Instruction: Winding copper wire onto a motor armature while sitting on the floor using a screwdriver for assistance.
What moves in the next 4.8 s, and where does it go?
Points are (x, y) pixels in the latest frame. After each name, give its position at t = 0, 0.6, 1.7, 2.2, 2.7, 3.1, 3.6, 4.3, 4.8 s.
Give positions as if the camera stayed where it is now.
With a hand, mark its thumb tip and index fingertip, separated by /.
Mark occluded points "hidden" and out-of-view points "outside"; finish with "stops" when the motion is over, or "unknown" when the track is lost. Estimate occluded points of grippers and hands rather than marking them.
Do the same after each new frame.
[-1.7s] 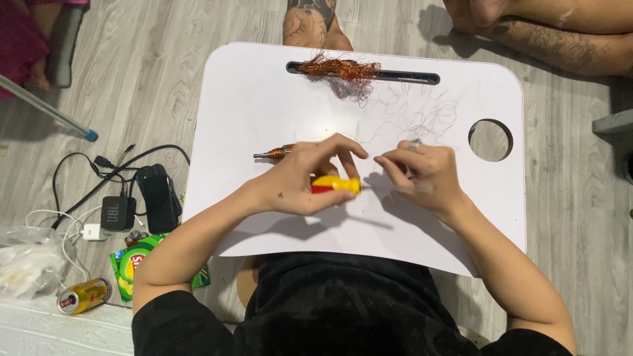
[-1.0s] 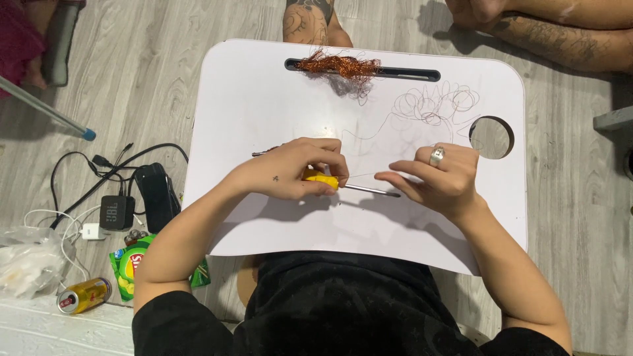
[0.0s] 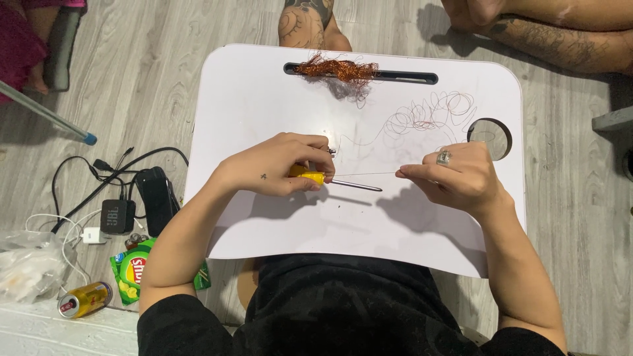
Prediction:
yellow-handled screwdriver: (326, 179) (333, 141) (336, 163) (353, 195) (339, 150) (356, 171) (355, 191) (357, 141) (340, 124)
loose curly strand of copper wire: (420, 122) (425, 119) (428, 104) (412, 105) (422, 101) (414, 106) (445, 107) (408, 112) (426, 113)
left hand: (320, 183)/(325, 180) (322, 152)/(330, 151) (338, 169)/(342, 168) (342, 197)/(359, 154) (336, 161)/(342, 156) (350, 181)/(358, 184) (350, 198)/(362, 184) (347, 153)/(356, 157) (336, 134)/(343, 137)
right hand: (404, 161)/(405, 173) (415, 163)/(415, 175) (398, 145)/(396, 152) (386, 146)/(387, 145) (384, 154)/(382, 160) (375, 150)/(375, 152) (380, 155)/(385, 158) (374, 155)/(371, 159) (379, 153)/(378, 155)

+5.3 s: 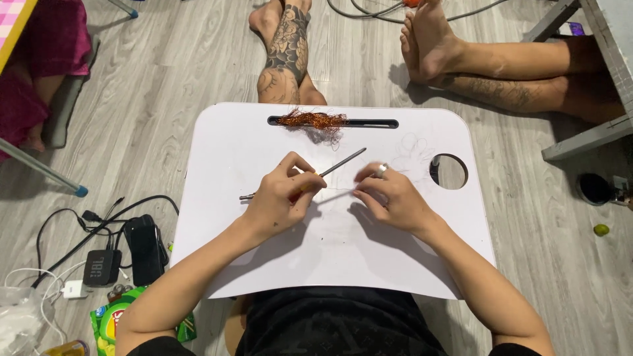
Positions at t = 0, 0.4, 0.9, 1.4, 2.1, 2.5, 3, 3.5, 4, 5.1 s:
yellow-handled screwdriver: (319, 177) (334, 198) (338, 235) (320, 188) (321, 187) (322, 188) (328, 194) (329, 198) (329, 196) (327, 191)
loose curly strand of copper wire: (401, 162) (399, 165) (392, 172) (392, 188) (368, 195) (369, 200) (374, 206) (373, 207) (370, 207) (370, 202)
left hand: (315, 183)/(321, 186) (327, 205)/(337, 178) (335, 238)/(342, 229) (317, 197)/(315, 194) (317, 191)/(315, 190) (317, 194)/(314, 193) (321, 201)/(322, 199) (323, 205)/(324, 202) (323, 203)/(327, 197) (319, 195)/(336, 186)
right hand: (357, 192)/(361, 195) (358, 193)/(356, 193) (361, 187)/(369, 192) (369, 177)/(366, 168) (371, 183)/(367, 178) (371, 190)/(383, 182) (379, 191)/(383, 187) (378, 200)/(377, 173) (373, 205)/(372, 174) (369, 193)/(377, 162)

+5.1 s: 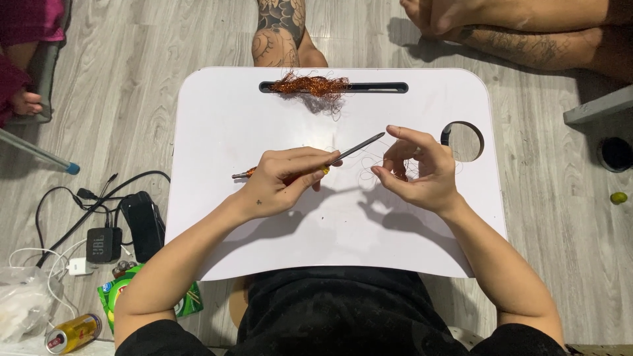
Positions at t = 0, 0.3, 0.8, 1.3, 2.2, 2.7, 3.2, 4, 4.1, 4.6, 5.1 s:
yellow-handled screwdriver: (329, 163) (336, 175) (343, 189) (342, 192) (342, 190) (341, 187) (341, 192) (342, 192) (342, 192) (342, 191) (337, 188)
loose curly strand of copper wire: (378, 174) (377, 176) (371, 175) (364, 177) (351, 169) (353, 160) (372, 141) (381, 138) stops
left hand: (321, 168)/(339, 158) (322, 178)/(342, 172) (331, 194)/(347, 191) (333, 198)/(352, 189) (331, 196)/(341, 198) (330, 193)/(340, 195) (331, 197)/(341, 200) (332, 196)/(340, 198) (332, 196)/(342, 197) (333, 198)/(343, 196) (329, 193)/(338, 194)
right hand: (376, 164)/(387, 129) (370, 173)/(373, 141) (349, 201)/(343, 173) (342, 204)/(336, 175) (356, 192)/(346, 175) (387, 187)/(360, 169) (369, 194)/(351, 176) (365, 195)/(346, 179) (364, 190)/(348, 177) (362, 184)/(348, 186) (379, 171)/(363, 150)

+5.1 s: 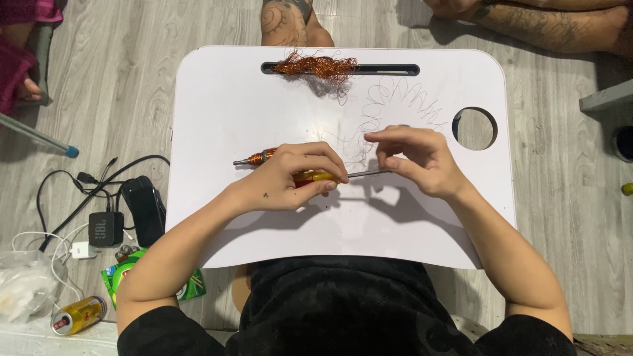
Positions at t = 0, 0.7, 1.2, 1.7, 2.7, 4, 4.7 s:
yellow-handled screwdriver: (342, 176) (317, 136) (316, 136) (322, 134) (333, 154) (250, 91) (287, 104)
loose curly strand of copper wire: (391, 119) (376, 123) (390, 126) (402, 128) (397, 123) (408, 96) (417, 114)
left hand: (333, 181)/(343, 183) (313, 141)/(320, 137) (312, 140)/(321, 133) (315, 140)/(322, 134) (330, 156)/(337, 158) (253, 91)/(258, 92) (289, 115)/(291, 109)
right hand: (387, 159)/(370, 136) (412, 183)/(415, 165) unknown

